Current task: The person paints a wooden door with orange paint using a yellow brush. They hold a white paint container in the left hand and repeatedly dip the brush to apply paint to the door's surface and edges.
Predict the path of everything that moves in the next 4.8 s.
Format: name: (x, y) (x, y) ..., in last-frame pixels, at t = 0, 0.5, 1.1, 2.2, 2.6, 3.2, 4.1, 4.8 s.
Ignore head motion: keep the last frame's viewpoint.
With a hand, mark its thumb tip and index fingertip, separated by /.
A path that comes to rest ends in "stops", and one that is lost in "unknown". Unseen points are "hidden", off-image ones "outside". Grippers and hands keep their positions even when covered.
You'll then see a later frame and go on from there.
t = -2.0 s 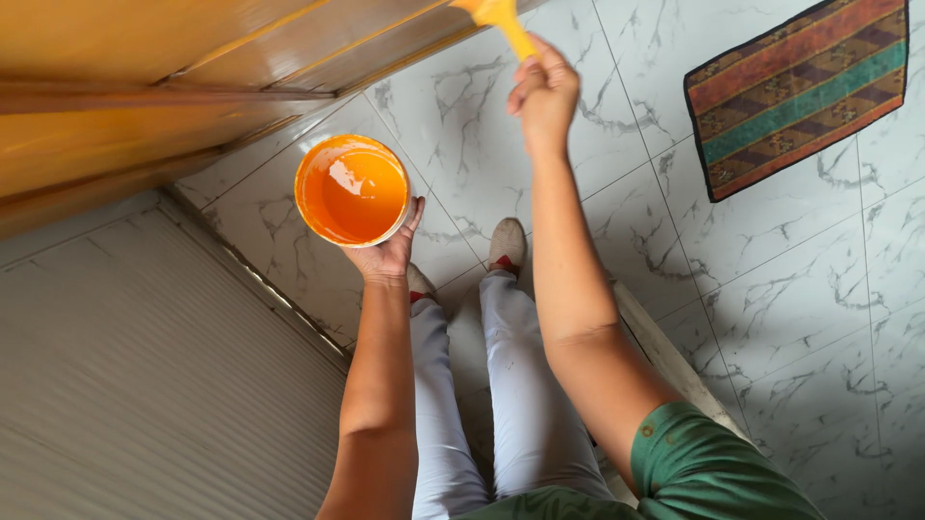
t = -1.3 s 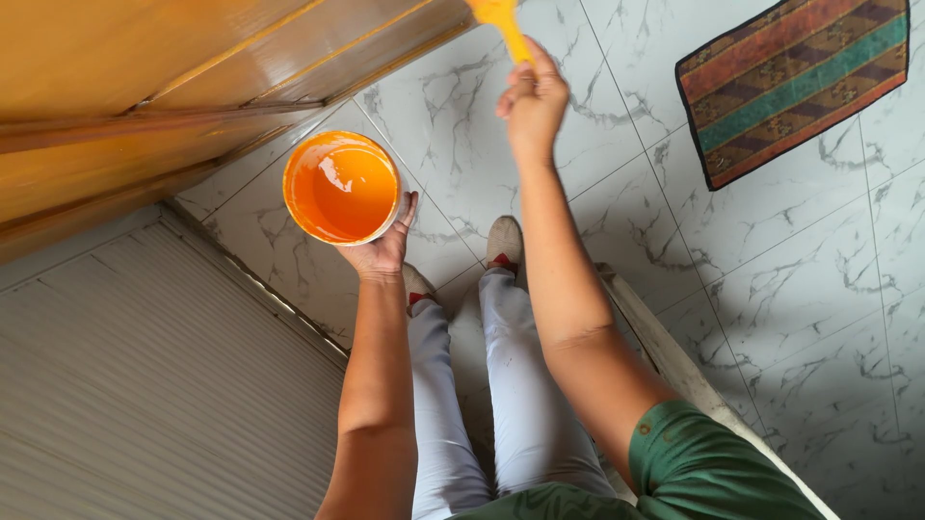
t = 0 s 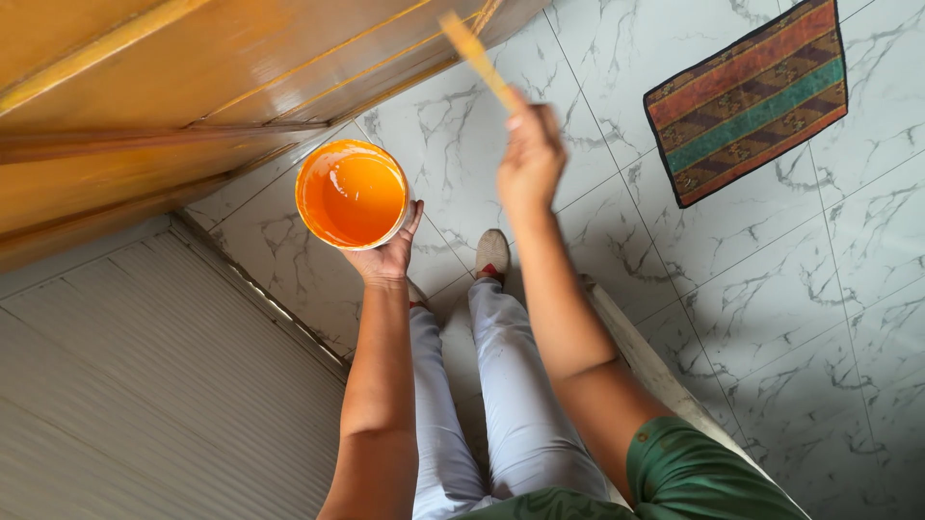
white container of orange paint: (353, 196) (355, 199) (359, 207) (360, 206) (375, 197) (382, 194) (380, 186) (359, 203)
yellow paintbrush: (480, 61) (502, 65) (443, 97) (506, 43) (497, 45) (449, 62) (403, 84) (300, 140)
left hand: (327, 218)/(370, 185) (328, 222)/(370, 188) (331, 230)/(373, 194) (330, 231)/(371, 194) (342, 220)/(382, 184) (346, 213)/(385, 180) (344, 205)/(382, 173) (334, 207)/(361, 168)
right hand: (524, 127)/(512, 86) (532, 121)/(527, 89) (487, 140)/(477, 108) (527, 96)/(522, 69) (515, 93)/(511, 67) (493, 107)/(483, 80) (461, 129)/(448, 105) (378, 180)/(341, 141)

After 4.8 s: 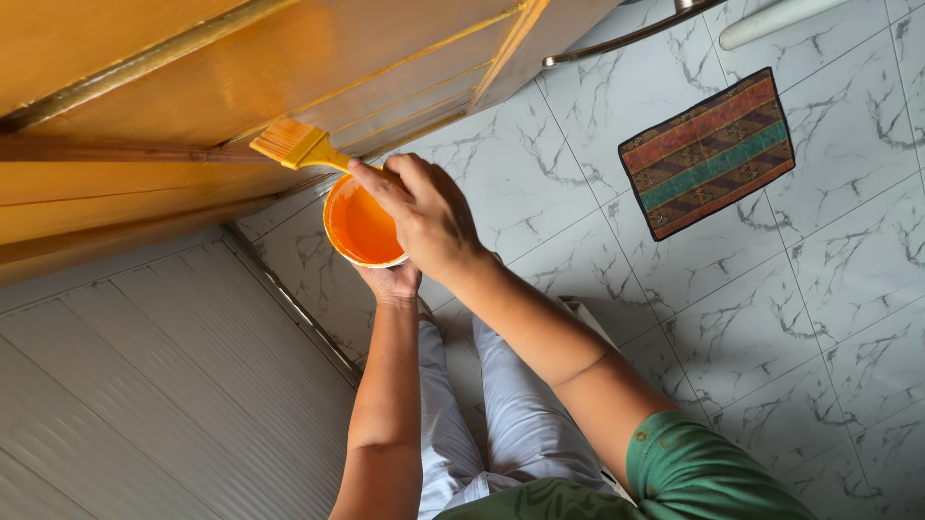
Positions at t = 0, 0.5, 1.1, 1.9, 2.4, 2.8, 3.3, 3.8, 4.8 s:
white container of orange paint: (366, 222) (375, 210) (372, 210) (361, 219) (342, 223) (345, 222) (345, 224) (345, 223) (326, 235)
yellow paintbrush: (322, 153) (429, 99) (472, 72) (418, 161) (464, 99) (383, 145) (477, 110) (492, 110) (363, 143)
left hand: (342, 226)/(369, 191) (339, 228)/(380, 197) (338, 228)/(381, 197) (330, 238)/(374, 208) (317, 244)/(358, 213) (324, 239)/(362, 210) (323, 239)/(362, 213) (325, 238)/(365, 214) (309, 253)/(345, 223)
right hand: (390, 192)/(360, 155) (482, 147)/(461, 104) (523, 129)/(503, 80) (448, 178)/(446, 173) (482, 132)/(477, 130) (418, 165)/(410, 162) (496, 141)/(491, 137) (507, 141)/(501, 137) (400, 159)/(396, 152)

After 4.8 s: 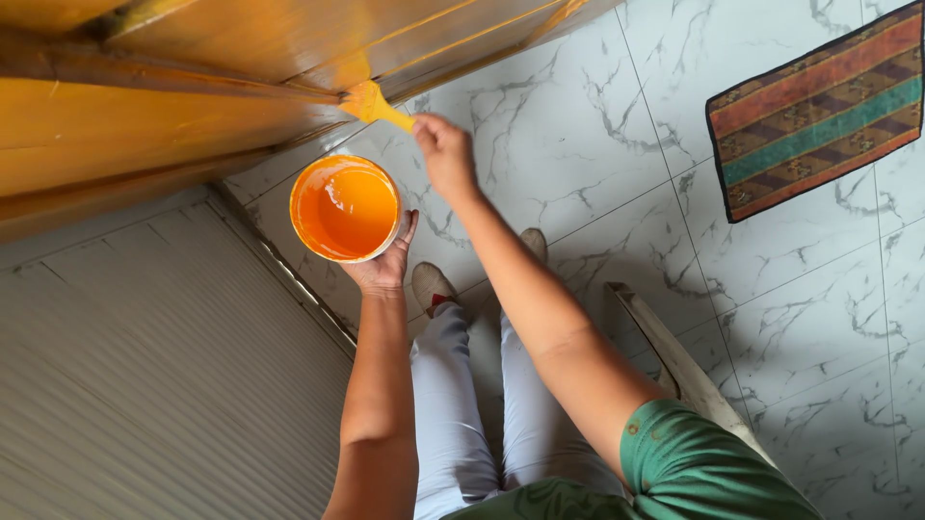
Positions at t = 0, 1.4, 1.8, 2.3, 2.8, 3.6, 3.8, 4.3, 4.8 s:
white container of orange paint: (345, 209) (373, 202) (380, 196) (393, 198) (394, 196) (399, 196) (405, 193) (395, 190) (387, 192)
yellow paintbrush: (382, 110) (564, 52) (541, 35) (571, 30) (567, 55) (616, 25) (570, 21) (566, 12) (543, 27)
left hand: (328, 228)/(364, 196) (344, 215)/(386, 186) (353, 207)/(391, 180) (361, 206)/(399, 180) (359, 194)/(400, 168) (365, 196)/(404, 171) (369, 190)/(406, 166) (361, 194)/(400, 166) (357, 202)/(395, 175)
right hand: (421, 127)/(416, 120) (570, 109)/(573, 93) (548, 94)/(557, 76) (570, 94)/(581, 72) (570, 118)/(580, 96) (607, 82)/(622, 54) (573, 82)/(585, 58) (568, 80)/(580, 56) (572, 74)/(566, 62)

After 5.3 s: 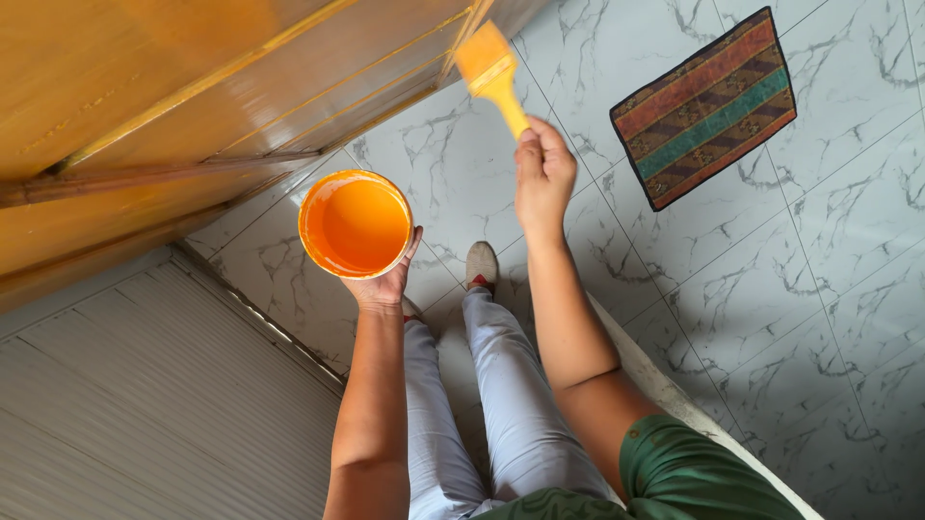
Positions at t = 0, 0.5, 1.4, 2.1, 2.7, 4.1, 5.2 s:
white container of orange paint: (356, 224) (363, 217) (355, 233) (350, 232) (350, 227) (442, 232) (585, 219)
yellow paintbrush: (500, 90) (475, 51) (395, 123) (434, 70) (419, 80) (518, 165) (729, 250)
left hand: (329, 237)/(366, 207) (332, 228)/(367, 197) (332, 249)/(364, 217) (326, 247)/(360, 214) (327, 245)/(361, 209) (404, 232)/(435, 203) (534, 254)/(578, 200)
right hand: (528, 130)/(526, 115) (495, 113)/(500, 90) (451, 147)/(448, 133) (470, 106)/(467, 92) (455, 113)/(452, 98) (549, 184)/(539, 182) (791, 249)/(799, 230)

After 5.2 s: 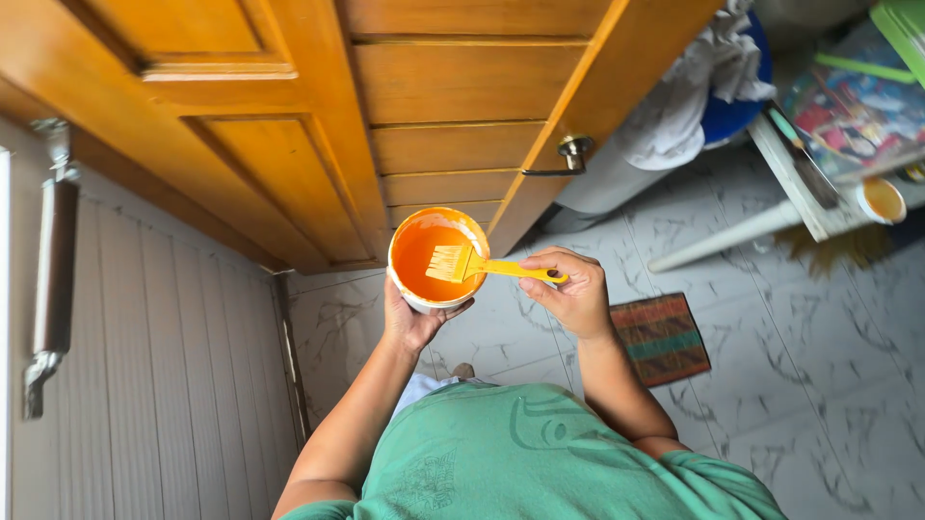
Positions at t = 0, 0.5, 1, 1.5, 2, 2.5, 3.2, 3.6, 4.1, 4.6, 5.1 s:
white container of orange paint: (438, 260) (365, 236) (265, 203) (262, 182) (259, 172) (189, 132) (93, 19) outside outside outside outside
yellow paintbrush: (486, 266) (367, 249) (198, 180) (188, 151) (181, 166) (166, 87) outside outside outside outside outside
left hand: (392, 259)/(442, 252) (303, 240)/(361, 228) (188, 202)/(252, 193) (184, 187)/(243, 174) (181, 187)/(241, 171) (103, 155)/(183, 133) outside/(95, 26) outside outside outside outside
right hand: (522, 281)/(524, 265) (401, 261)/(404, 244) (230, 205)/(225, 185) (214, 173)/(200, 156) (204, 171)/(196, 154) (204, 63)/(205, 65) outside outside outside outside outside

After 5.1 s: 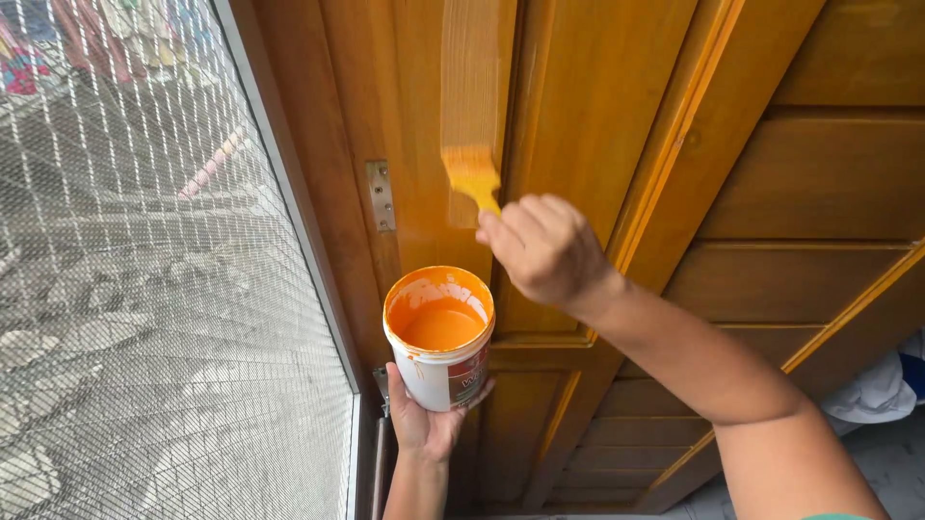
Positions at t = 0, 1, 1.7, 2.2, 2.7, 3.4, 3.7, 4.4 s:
white container of orange paint: (439, 335) (436, 327) (431, 328) (423, 312) (421, 314) (422, 329) (420, 338) (425, 348)
yellow paintbrush: (480, 188) hidden (441, 145) (411, 29) (422, 85) (435, 149) (444, 184) (489, 126)
left hand: (387, 365)/(431, 336) (382, 360)/(427, 330) (377, 360)/(422, 328) (370, 348)/(414, 314) (370, 350)/(413, 316) (373, 366)/(413, 328) (373, 375)/(415, 334) (380, 383)/(420, 345)

